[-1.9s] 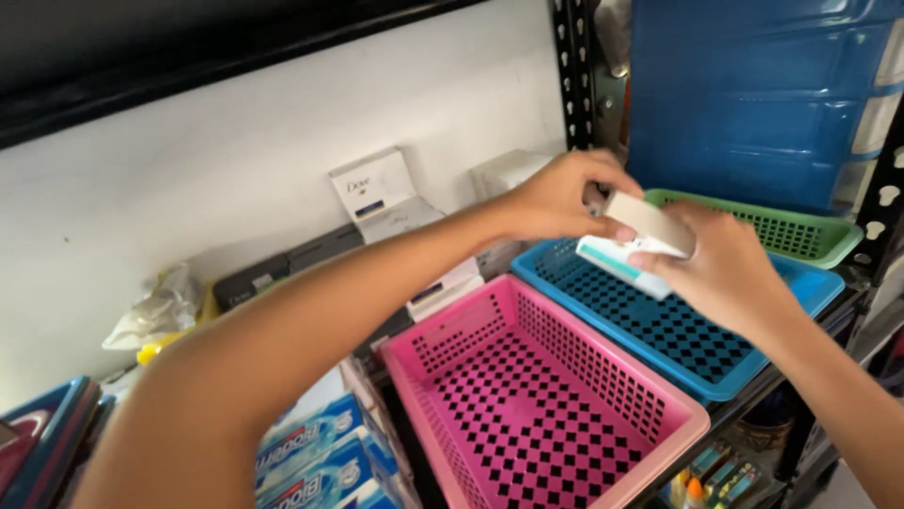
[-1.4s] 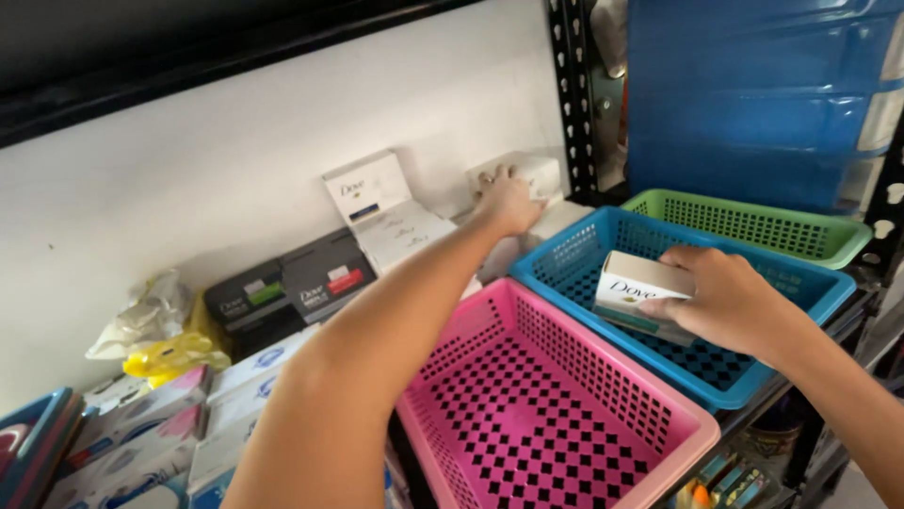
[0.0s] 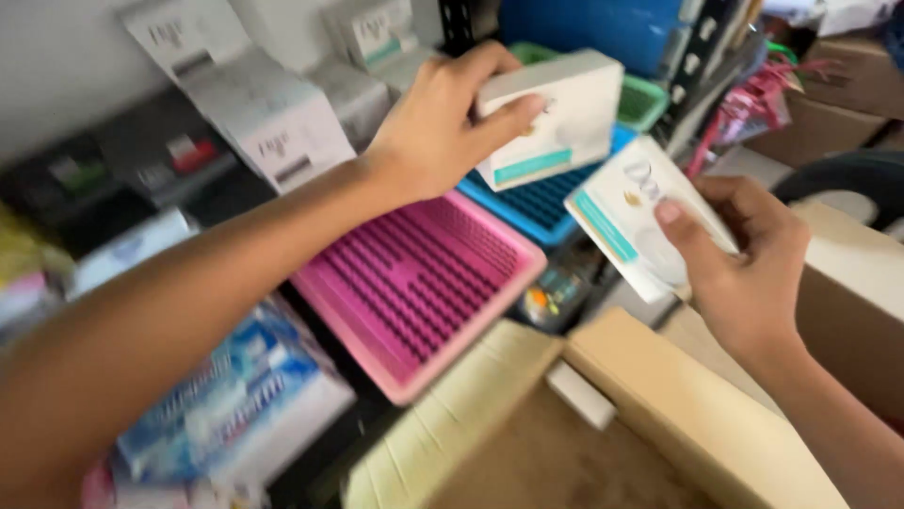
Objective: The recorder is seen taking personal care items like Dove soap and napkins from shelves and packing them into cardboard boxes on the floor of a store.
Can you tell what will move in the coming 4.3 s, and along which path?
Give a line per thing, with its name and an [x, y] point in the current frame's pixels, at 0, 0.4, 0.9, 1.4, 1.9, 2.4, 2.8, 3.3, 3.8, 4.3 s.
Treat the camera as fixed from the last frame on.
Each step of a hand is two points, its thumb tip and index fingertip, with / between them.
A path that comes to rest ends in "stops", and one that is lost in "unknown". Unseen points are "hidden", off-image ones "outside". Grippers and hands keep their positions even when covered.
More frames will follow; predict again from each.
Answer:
white and teal Dove soap box: [650, 216] [673, 393] [571, 366] [573, 364] [571, 361] [587, 376] [601, 389] stops
white and teal Dove soap box: [551, 120] [608, 405] [570, 416] [554, 400] [560, 393] [579, 411] stops
white and teal Dove soap box: [376, 31] [376, 31] [376, 31] [376, 31] [376, 31] [376, 31] [376, 31] [400, 4] [401, 11] outside
left hand: [537, 104]/[515, 77] [586, 397]/[575, 367] [539, 434]/[560, 392] [569, 416]/[529, 405] [579, 410]/[543, 388] [669, 274]/[671, 281] [565, 42]/[573, 22] [405, 53]/outside [393, 45]/[386, 3] outside
right hand: [669, 210]/[684, 201] [672, 372]/[687, 351] [583, 379]/[592, 367] [585, 381]/[575, 349] [586, 383]/[576, 349] [679, 273]/[669, 262] [692, 91]/[693, 66] [511, 64]/outside [490, 98]/[486, 48] [496, 99]/[540, 13]

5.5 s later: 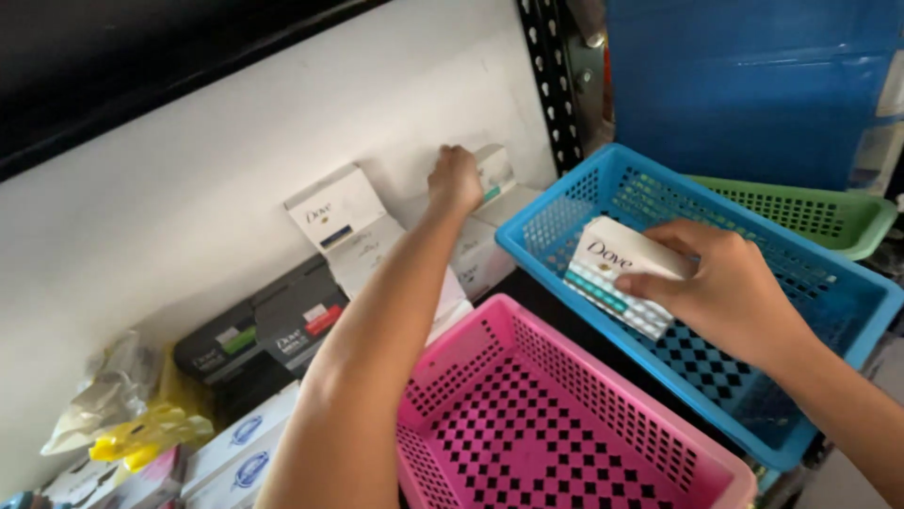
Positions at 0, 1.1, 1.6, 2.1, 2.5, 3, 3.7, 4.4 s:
white and teal Dove soap box: [626, 276] [857, 331] outside outside outside outside stops
white and teal Dove soap box: [487, 174] [519, 134] [882, 470] outside outside outside outside outside
blue plastic basket: [699, 297] [709, 339] stops
left hand: [469, 182]/[457, 161] [517, 119]/[486, 118] [900, 501]/[811, 418] outside outside outside outside outside
right hand: [615, 281]/[645, 246] [892, 302]/outside outside outside outside outside outside outside

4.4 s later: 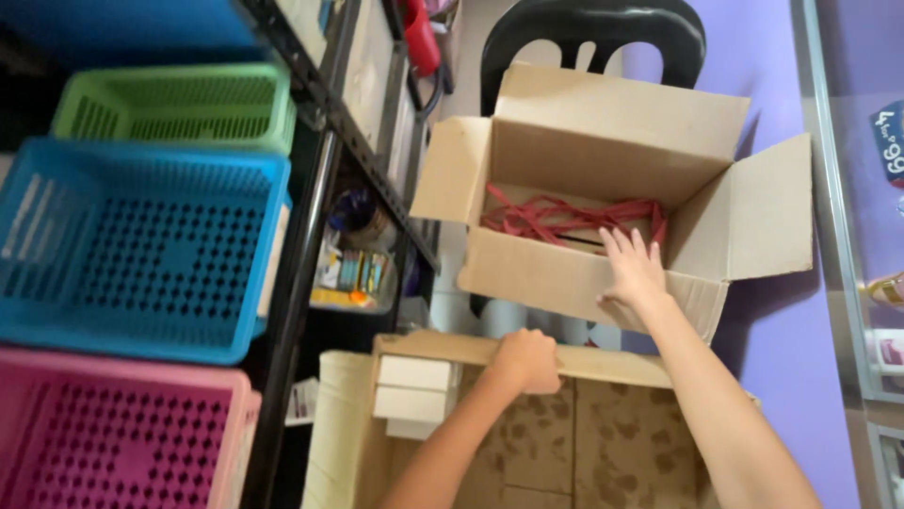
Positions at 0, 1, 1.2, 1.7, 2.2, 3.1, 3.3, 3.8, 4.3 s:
cardboard box with red straps: [593, 198] [730, 171] [839, 209] outside outside hidden hidden hidden outside
large stained cardboard box: [544, 445] [543, 429] [544, 445] outside stops
left hand: [545, 374]/[540, 363] [558, 386]/[547, 361] [557, 380]/[554, 369] outside outside unknown
right hand: [598, 297]/[604, 225] [650, 300]/[624, 258] [691, 343]/[670, 291] outside unknown

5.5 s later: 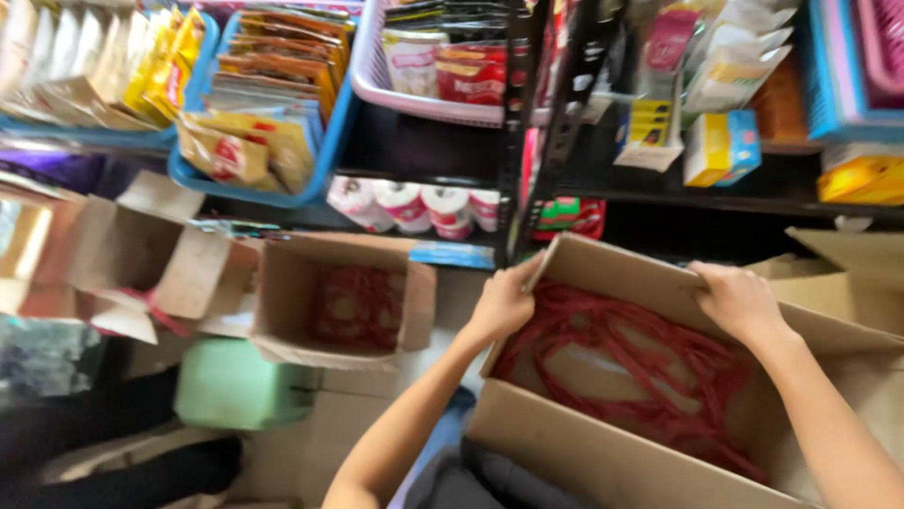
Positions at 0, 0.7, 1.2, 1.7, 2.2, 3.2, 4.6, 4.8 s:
cardboard box with red straps: [664, 382] [436, 325] [337, 299] [220, 272] [198, 257] [229, 286] [243, 286] [240, 286]
left hand: [525, 292]/[549, 249] [366, 294]/[376, 248] [241, 268]/[254, 226] [156, 256]/[154, 199] [219, 254]/[218, 204] [258, 227]/[260, 233] [261, 274]/[282, 250] [265, 295]/[271, 278]
right hand: [691, 296]/[691, 268] [515, 264]/[512, 248] [504, 336]/[527, 319] [359, 345]/[371, 338] [327, 359]/[343, 349] [272, 368]/[261, 362] [238, 330]/[266, 314] [276, 322]/[298, 294]

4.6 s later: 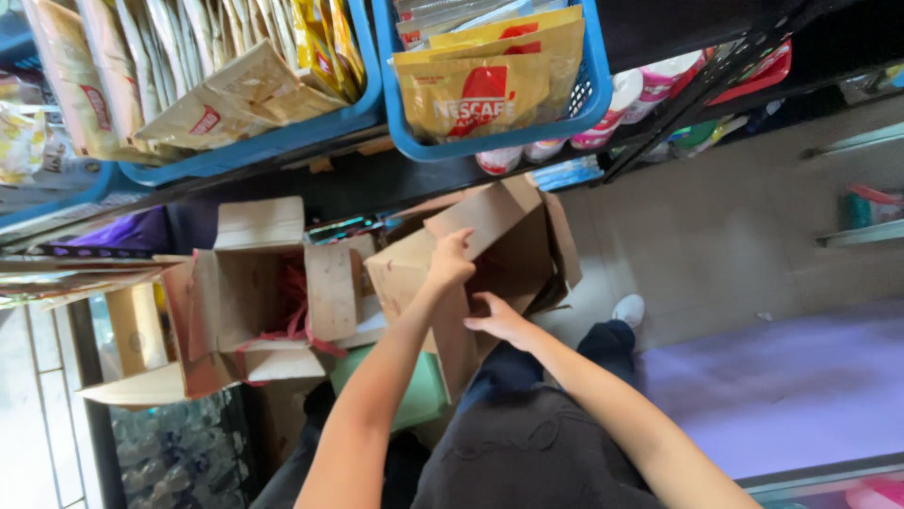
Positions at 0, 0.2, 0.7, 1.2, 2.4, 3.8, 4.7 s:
cardboard box with red straps: [473, 276] [465, 278] [449, 319] [511, 337] hidden hidden hidden
left hand: [464, 260]/[471, 229] [470, 280]/[466, 261] [455, 287]/[456, 287] [654, 310]/[666, 298] outside outside outside
right hand: [466, 323]/[472, 300] [491, 303]/[499, 268] [547, 313]/[549, 292] [742, 310]/[750, 295] outside outside outside

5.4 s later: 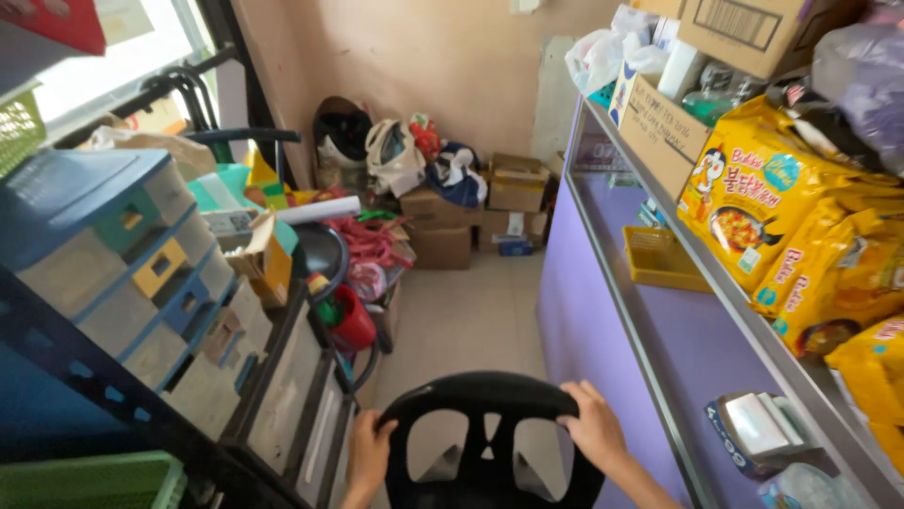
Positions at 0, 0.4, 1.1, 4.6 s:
black plastic chair: [487, 452] outside hidden hidden
left hand: [393, 417]/[382, 414] [332, 444]/[316, 437] unknown
right hand: [559, 415]/[563, 390] [675, 473]/[694, 460] unknown

